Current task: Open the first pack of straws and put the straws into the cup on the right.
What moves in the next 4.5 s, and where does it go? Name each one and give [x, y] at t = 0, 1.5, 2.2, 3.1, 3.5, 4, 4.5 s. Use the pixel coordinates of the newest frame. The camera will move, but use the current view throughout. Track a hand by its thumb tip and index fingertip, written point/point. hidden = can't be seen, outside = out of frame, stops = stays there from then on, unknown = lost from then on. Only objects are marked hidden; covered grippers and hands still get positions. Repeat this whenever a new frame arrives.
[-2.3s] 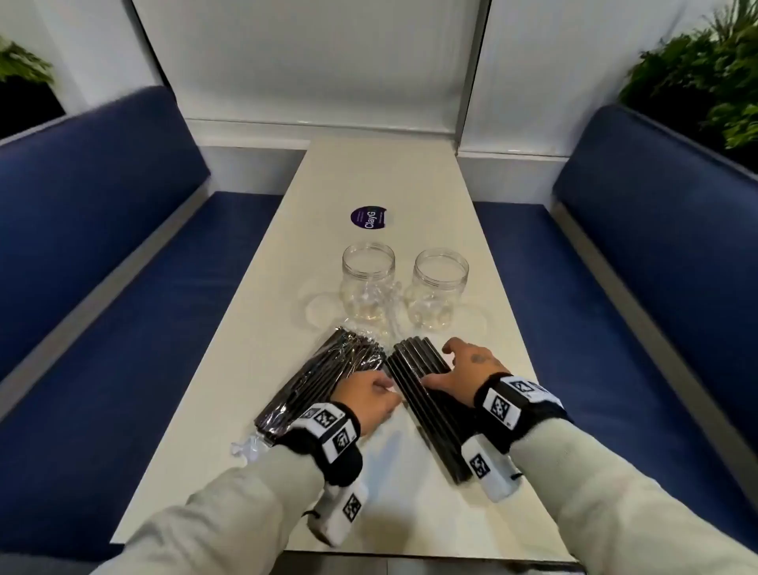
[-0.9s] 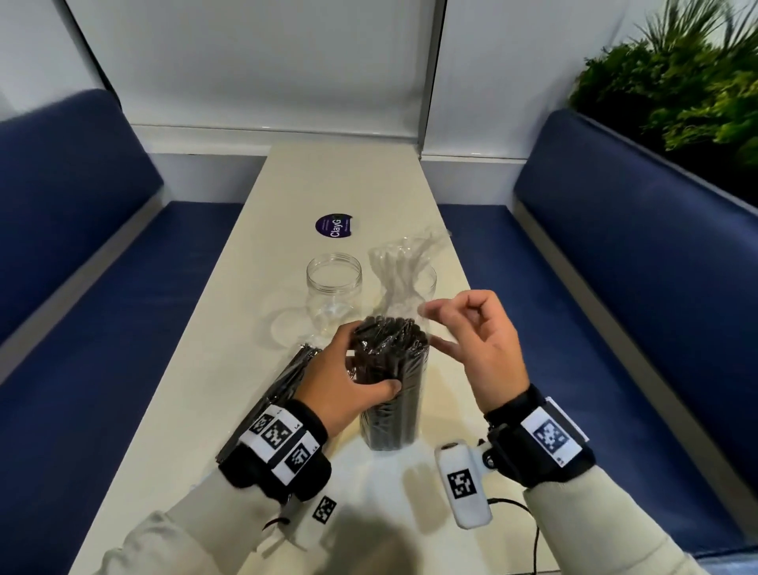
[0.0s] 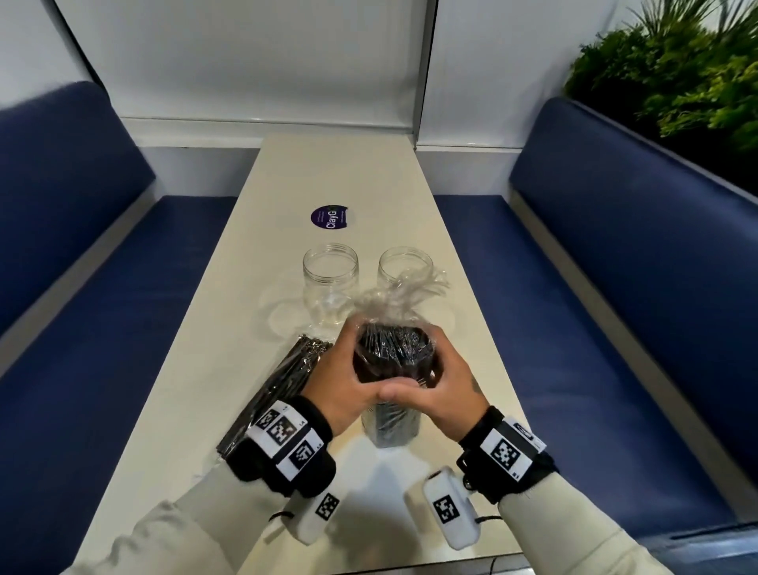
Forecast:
bundle of thick black straws: [392, 377] [395, 377] [399, 379] [369, 319] [370, 310] [391, 285] [439, 206]
clear plastic straw bag: [393, 356] [394, 385] [399, 387] [380, 336] [379, 325] [403, 293] [447, 195]
left hand: [417, 388]/[385, 316] [414, 412]/[391, 364] [418, 406]/[394, 366] [359, 271]/[369, 287] [367, 257]/[373, 274] [349, 230]/[392, 261] [389, 224]/[372, 242]
right hand: [380, 392]/[398, 325] [374, 408]/[389, 366] [384, 410]/[398, 361] [374, 376]/[401, 330] [373, 367]/[398, 333] [358, 350]/[444, 261] [417, 195]/[476, 145]

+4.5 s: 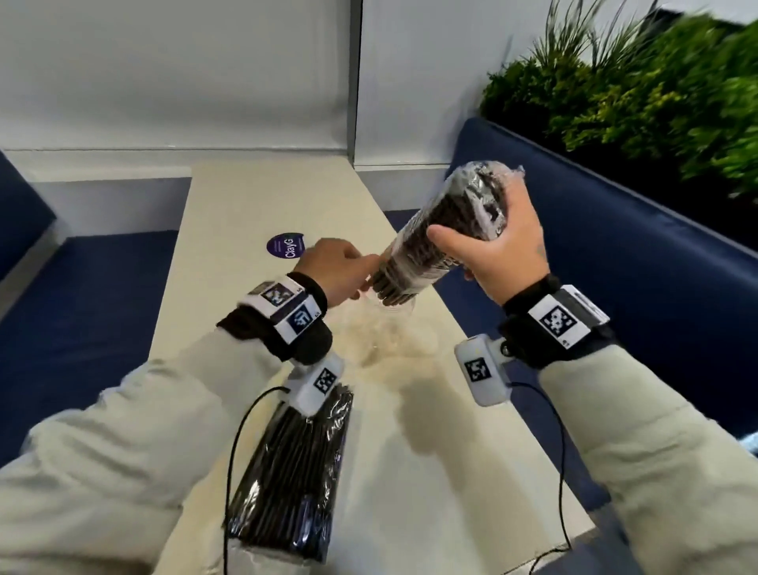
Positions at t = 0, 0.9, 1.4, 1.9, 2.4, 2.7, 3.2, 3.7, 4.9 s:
bundle of thick black straws: [441, 234] [389, 181] [390, 234] [388, 271] [388, 281] [389, 288] [389, 288] [381, 288] [381, 288]
clear plastic straw bag: [450, 223] [390, 146] [397, 191] [397, 227] [395, 235] [396, 233] [399, 228] [396, 225] [392, 223]
left hand: [392, 255]/[372, 273] [420, 211]/[393, 177] [421, 229]/[394, 201] [423, 260]/[392, 229] [407, 232]/[399, 223] [396, 221]/[394, 226] [417, 243]/[398, 216] [391, 241]/[388, 233] [381, 234]/[375, 228]
right hand: [431, 227]/[473, 176] [383, 258]/[409, 204] [375, 281]/[411, 217] [376, 287]/[398, 244] [379, 267]/[390, 229] [378, 254]/[388, 234] [393, 239]/[391, 231] [375, 226]/[393, 225] [397, 225]/[398, 228]

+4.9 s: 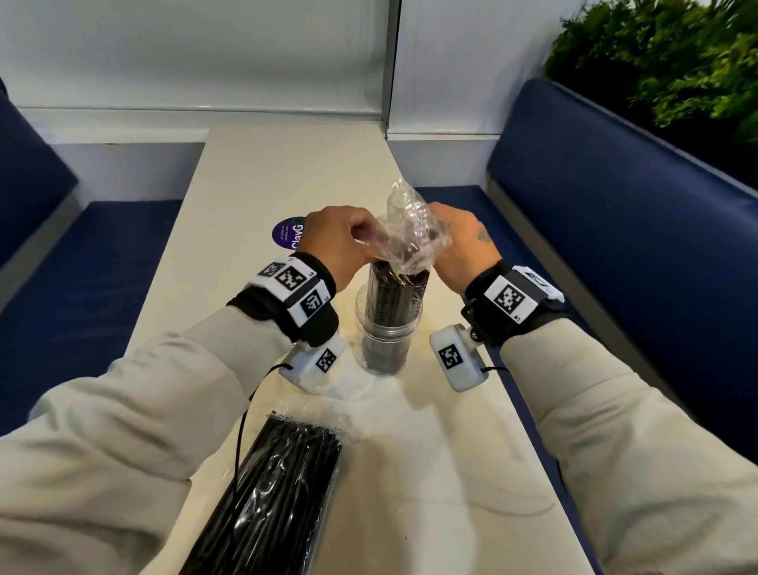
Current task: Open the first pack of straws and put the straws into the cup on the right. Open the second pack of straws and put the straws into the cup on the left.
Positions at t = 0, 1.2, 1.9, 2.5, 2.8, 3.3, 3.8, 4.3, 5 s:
clear plastic straw bag: [407, 235] [408, 255] [398, 212] [356, 108] [316, 98] [289, 265] [295, 492] [430, 515] [437, 500]
left hand: [391, 249]/[383, 240] [385, 226]/[388, 229] [370, 201]/[388, 183] [339, 88]/[335, 92] [221, 18]/[272, 60] [233, 194]/[249, 199] [240, 435]/[239, 427] [282, 534]/[281, 517] unknown
right hand: [415, 237]/[415, 244] [418, 247]/[426, 251] [400, 241]/[410, 241] [416, 228]/[423, 220] [434, 213]/[441, 208] [355, 349]/[364, 339] [393, 480]/[395, 461] [449, 468]/[454, 461] unknown

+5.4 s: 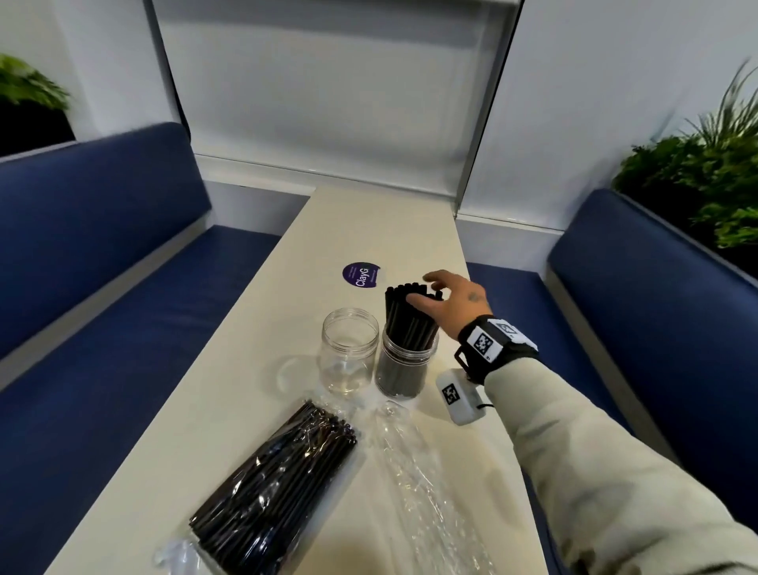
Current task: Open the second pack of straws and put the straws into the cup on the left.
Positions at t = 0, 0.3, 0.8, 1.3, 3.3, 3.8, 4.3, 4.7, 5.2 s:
pack of thin black straws in printed bag: [272, 488] [272, 488] [272, 488] [272, 488] [272, 488] [289, 492] [278, 478] [264, 456] [272, 450]
clear plastic cup: [404, 365] [404, 365] hidden hidden [391, 385] stops

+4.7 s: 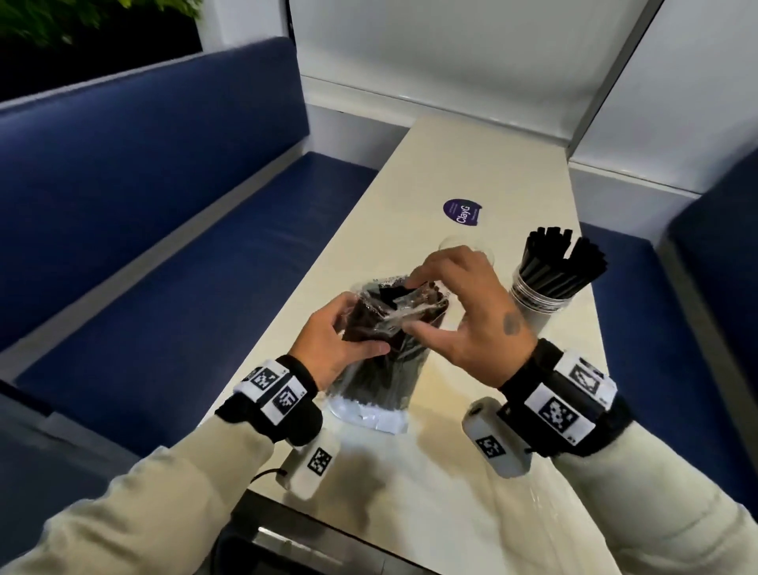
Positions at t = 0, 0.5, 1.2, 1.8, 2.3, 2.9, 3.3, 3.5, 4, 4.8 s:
pack of thin black straws in printed bag: [385, 350] [384, 349] [384, 342] [392, 327] [389, 333] [386, 334] [380, 335] [379, 334] [383, 320] [384, 328]
left hand: [388, 349]/[374, 308] [386, 378]/[381, 344] [385, 383]/[384, 358] [420, 323]/[399, 305] [410, 298]/[404, 275] [365, 289]/[371, 280] [349, 290]/[359, 282] [355, 275]/[376, 271] [417, 356]/[383, 292] [414, 349]/[370, 285]
right hand: [409, 324]/[410, 284] [372, 383]/[393, 330] [365, 356]/[387, 318] [374, 357]/[403, 334] [366, 357]/[392, 329] [364, 358]/[393, 321] [368, 360]/[393, 332] [368, 358]/[389, 329] [369, 348]/[391, 314] [366, 365]/[392, 333]

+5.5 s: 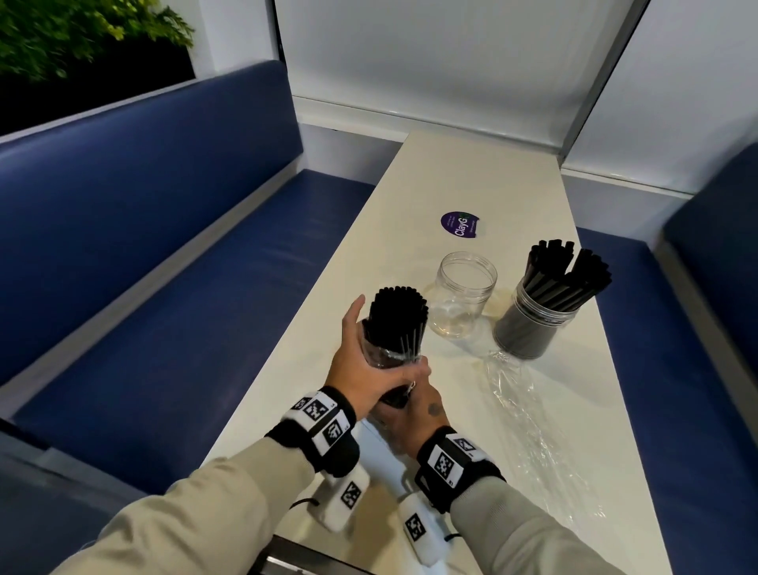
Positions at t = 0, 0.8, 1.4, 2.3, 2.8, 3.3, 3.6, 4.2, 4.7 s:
pack of thin black straws in printed bag: [393, 346] [403, 347] [435, 225] [530, 144] [500, 208] [477, 230] [463, 245] stops
left hand: [426, 379]/[376, 311] [419, 307]/[438, 334] [381, 280]/[391, 285] [498, 229]/[489, 172] [481, 270]/[477, 218] [477, 250]/[473, 207] [491, 219]/[485, 204] [478, 193]/[467, 195] [459, 220]/[452, 204]
right hand: [370, 393]/[392, 373] [394, 376]/[395, 315] [382, 289]/[426, 249] [481, 176]/[527, 153] [465, 227]/[502, 209] [440, 252]/[473, 233] [432, 263]/[475, 241] [448, 218]/[469, 206] [464, 207]/[478, 201]

